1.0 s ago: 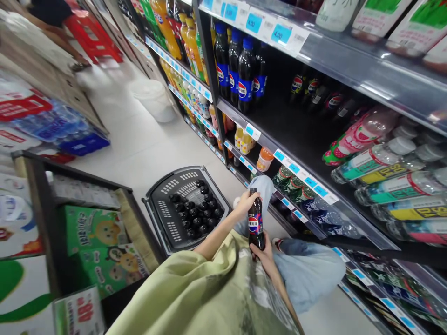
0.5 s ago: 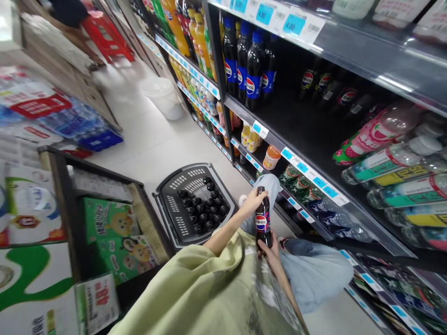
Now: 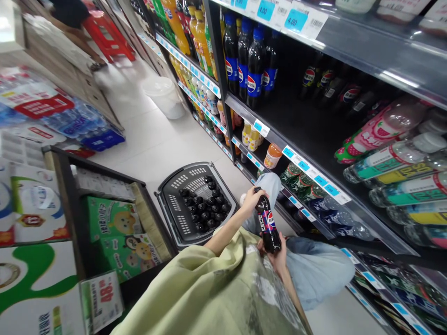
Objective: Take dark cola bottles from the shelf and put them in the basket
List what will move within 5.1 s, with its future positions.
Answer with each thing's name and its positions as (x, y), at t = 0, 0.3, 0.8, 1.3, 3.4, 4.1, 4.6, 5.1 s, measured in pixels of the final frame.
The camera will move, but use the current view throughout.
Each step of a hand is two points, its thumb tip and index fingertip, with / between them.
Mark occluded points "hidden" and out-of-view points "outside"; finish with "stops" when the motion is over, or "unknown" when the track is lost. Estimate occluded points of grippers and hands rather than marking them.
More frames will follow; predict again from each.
dark Pepsi cola bottle with black cap: (267, 222) (267, 223) (265, 218) (268, 220) (267, 223) (268, 222) (262, 218) (254, 222)
left hand: (266, 192)/(263, 192) (266, 192)/(262, 191) (264, 191)/(261, 188) (261, 191)/(260, 192) (266, 191)/(261, 189) (266, 191)/(261, 189) (261, 194)/(259, 192) (250, 197)/(243, 200)

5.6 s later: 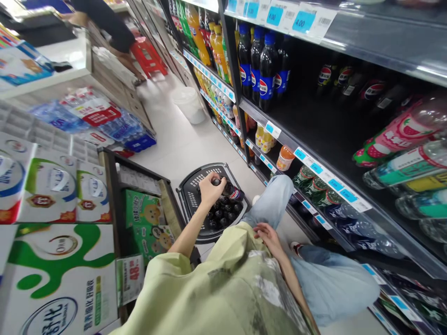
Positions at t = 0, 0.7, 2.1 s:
dark Pepsi cola bottle with black cap: (230, 190) (211, 191) (219, 197)
left hand: (223, 178)/(218, 182) (210, 183)/(206, 185) (222, 195)/(220, 192)
right hand: (258, 230)/(258, 226) (260, 226)/(259, 225) (259, 219)/(261, 226)

